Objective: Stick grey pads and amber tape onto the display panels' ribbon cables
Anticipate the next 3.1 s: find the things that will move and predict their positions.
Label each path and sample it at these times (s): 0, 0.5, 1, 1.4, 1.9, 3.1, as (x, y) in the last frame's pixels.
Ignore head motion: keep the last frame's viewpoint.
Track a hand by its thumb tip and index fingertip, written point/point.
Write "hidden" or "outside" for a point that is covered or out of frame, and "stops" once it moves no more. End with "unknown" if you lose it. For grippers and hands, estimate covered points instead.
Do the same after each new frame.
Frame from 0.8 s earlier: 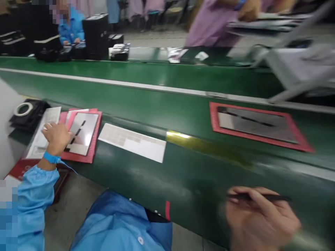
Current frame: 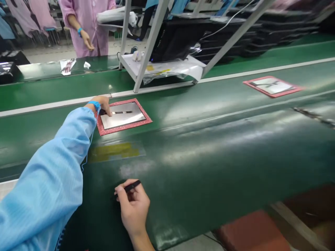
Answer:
black tweezers: (128, 188) (129, 192) (149, 164) (144, 149) (144, 152) (145, 153)
display panel on pink bubble wrap: (122, 115) (109, 100) (65, 226) (81, 218) stops
left hand: (116, 106)/(110, 106) (92, 112)/(89, 105) (58, 246)/(57, 231) (66, 226)/(54, 231) (124, 162)/(124, 161) (125, 163)/(123, 166)
right hand: (118, 186)/(120, 188) (119, 190)/(127, 184) (139, 159)/(142, 160) (135, 151)/(141, 148) (134, 156)/(141, 151) (135, 156)/(141, 153)

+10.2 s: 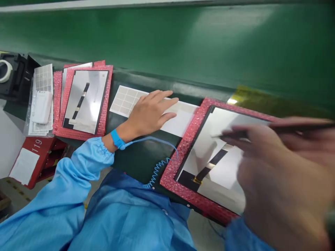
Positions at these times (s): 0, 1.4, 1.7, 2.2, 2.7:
black tweezers: hidden (214, 101) (210, 101) (210, 101) (269, 116)
grey adhesive pad: (187, 108) (187, 108) (179, 112) (179, 111) (216, 118)

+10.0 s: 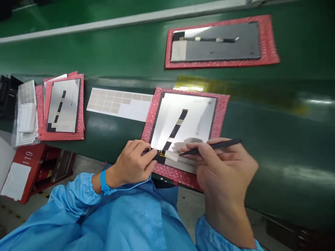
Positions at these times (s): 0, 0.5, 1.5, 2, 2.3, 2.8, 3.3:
black tweezers: (210, 147) (209, 141) (328, 163) outside outside (326, 176) (205, 145)
display panel on pink bubble wrap: (217, 43) (217, 43) outside hidden outside (334, 146) (334, 146)
grey adhesive pad: (172, 156) (167, 151) (263, 159) (277, 162) (298, 184) (237, 170) (168, 157)
right hand: (202, 143)/(211, 144) (192, 140)/(202, 144) outside/(313, 155) outside/(333, 164) outside (300, 172)/(295, 164) (188, 141)/(202, 145)

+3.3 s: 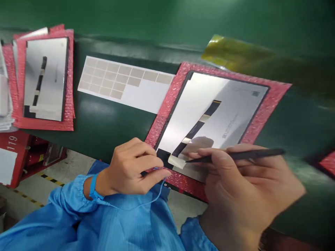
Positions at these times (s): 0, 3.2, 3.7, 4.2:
black tweezers: (237, 155) hidden hidden (245, 159)
left hand: (170, 172)/(161, 172) (166, 162)/(169, 156) (167, 161)/(168, 160) (164, 159)/(164, 158)

